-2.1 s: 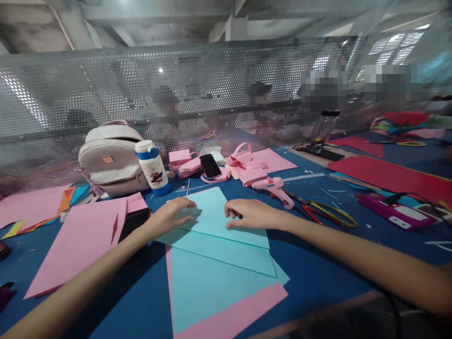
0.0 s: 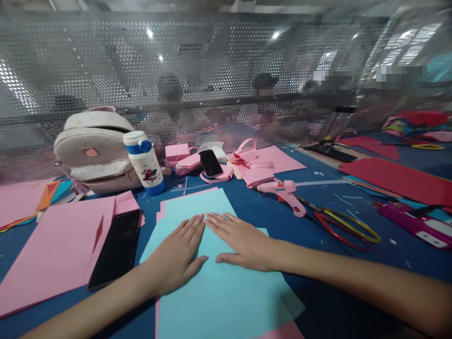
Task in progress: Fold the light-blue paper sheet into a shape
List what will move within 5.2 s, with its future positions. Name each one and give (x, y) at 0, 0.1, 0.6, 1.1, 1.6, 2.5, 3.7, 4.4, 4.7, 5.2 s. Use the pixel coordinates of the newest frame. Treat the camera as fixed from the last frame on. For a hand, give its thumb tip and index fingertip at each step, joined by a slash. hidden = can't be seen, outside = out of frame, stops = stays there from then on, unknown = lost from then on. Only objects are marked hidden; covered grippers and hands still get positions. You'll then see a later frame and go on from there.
creased light-blue paper sheet: (213, 262) (215, 262) (216, 259) (217, 256) (212, 265) (214, 242) (203, 238) (211, 288) (219, 270) (223, 269)
left hand: (207, 257)/(212, 222) (206, 259)/(209, 224) (184, 260)/(175, 222) (172, 254)/(164, 219) (178, 262)/(190, 238) (204, 271)/(212, 237) (151, 249)/(169, 243) (134, 284)/(143, 259) (170, 247)/(170, 229) (178, 243)/(182, 235)
right hand: (214, 265)/(205, 223) (213, 267)/(203, 223) (189, 269)/(182, 225) (182, 258)/(179, 220) (261, 270)/(250, 228) (235, 220)/(232, 220) (251, 265)/(211, 225) (270, 218)/(256, 207) (255, 221)/(237, 199) (218, 273)/(201, 251)

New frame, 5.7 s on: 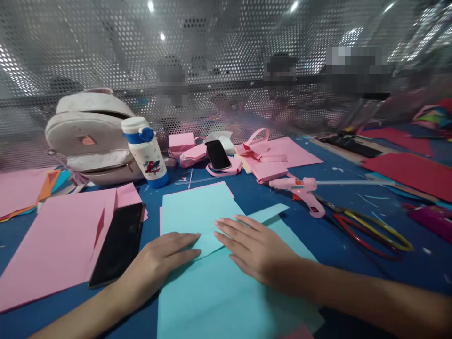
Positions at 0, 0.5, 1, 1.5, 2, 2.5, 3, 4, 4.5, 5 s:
creased light-blue paper sheet: (230, 273) (231, 285) (229, 286) (225, 282) (226, 280) (225, 278) (226, 273) (233, 287) (230, 291) (229, 292)
left hand: (185, 257)/(201, 251) (178, 259)/(201, 260) (185, 272)/(202, 265) (181, 266)/(201, 263) (177, 262)/(200, 253) (181, 263)/(204, 257) (185, 270)/(209, 262) outside/(216, 279) outside/(225, 309) outside/(222, 297)
right hand: (229, 252)/(215, 234) (225, 259)/(212, 231) (226, 265)/(211, 237) (229, 255)/(210, 241) (232, 253)/(212, 242) (232, 252)/(212, 243) (233, 253)/(212, 243) (207, 269)/(189, 241) (188, 287)/(167, 252) (173, 287)/(152, 259)

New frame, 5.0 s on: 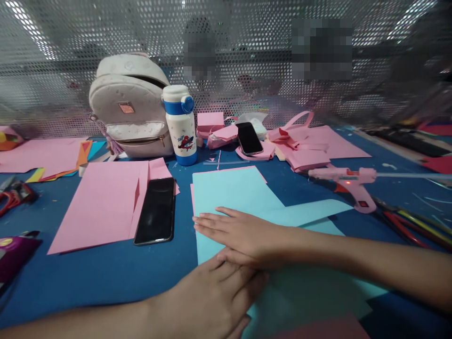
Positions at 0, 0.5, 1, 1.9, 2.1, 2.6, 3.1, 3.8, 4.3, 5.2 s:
creased light-blue paper sheet: (279, 271) (277, 273) (277, 271) (272, 262) (273, 272) (275, 279) (266, 301) (274, 320) (277, 278) (269, 262)
left hand: (257, 319)/(267, 275) (252, 323)/(258, 264) (247, 316)/(263, 266) (261, 224)/(235, 237) (267, 234)/(245, 251) (258, 244)/(257, 242) (265, 248)/(239, 262) (249, 262)/(212, 270) (240, 236)/(207, 242) (208, 273)/(247, 251)
right hand: (216, 258)/(193, 231) (234, 260)/(216, 219) (276, 248)/(258, 211) (280, 212)/(265, 209) (271, 235)/(265, 216) (274, 235)/(266, 234) (288, 228)/(280, 225) (354, 219)/(336, 221) (304, 220)/(288, 182) (285, 231)/(271, 196)

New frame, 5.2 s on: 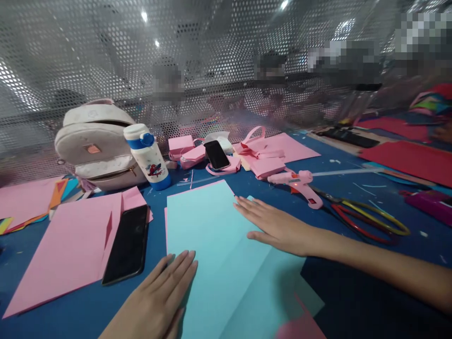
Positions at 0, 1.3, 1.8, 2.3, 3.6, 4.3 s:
creased light-blue paper sheet: (230, 273) (232, 282) (236, 278) (230, 286) (217, 293) (225, 249)
left hand: (174, 298)/(204, 266) (237, 236)/(228, 219) (226, 233)/(227, 224) (241, 221)/(238, 227) (163, 246)/(165, 250) (168, 225)/(173, 219)
right hand: (246, 238)/(233, 206) (262, 217)/(244, 207) (257, 210)/(251, 197) (254, 224)/(251, 216) (261, 222)/(251, 196) (254, 214)/(245, 211)

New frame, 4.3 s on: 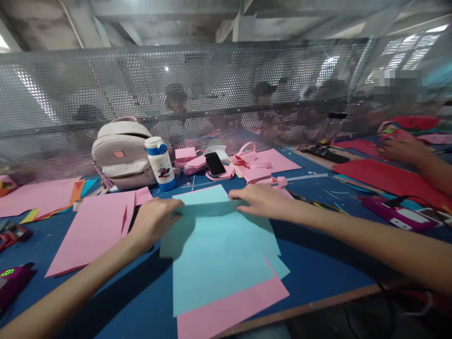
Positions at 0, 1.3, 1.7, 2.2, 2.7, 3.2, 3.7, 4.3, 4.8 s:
creased light-blue paper sheet: (219, 231) (211, 212) (212, 219) (211, 213) (215, 235) (217, 223) (219, 228) stops
left hand: (176, 212)/(180, 208) (183, 229)/(188, 228) (182, 226)/(194, 218) (190, 224)/(198, 223) (192, 237)/(179, 232) (203, 233)/(201, 229) (180, 237)/(178, 237) (171, 239)/(173, 240) (173, 230)/(167, 241)
right hand: (241, 205)/(235, 203) (243, 218)/(238, 221) (241, 214)/(230, 208) (232, 217)/(225, 218) (237, 223)/(241, 220) (221, 229)/(217, 221) (219, 226)/(214, 222) (206, 229)/(201, 226) (201, 227)/(199, 223)

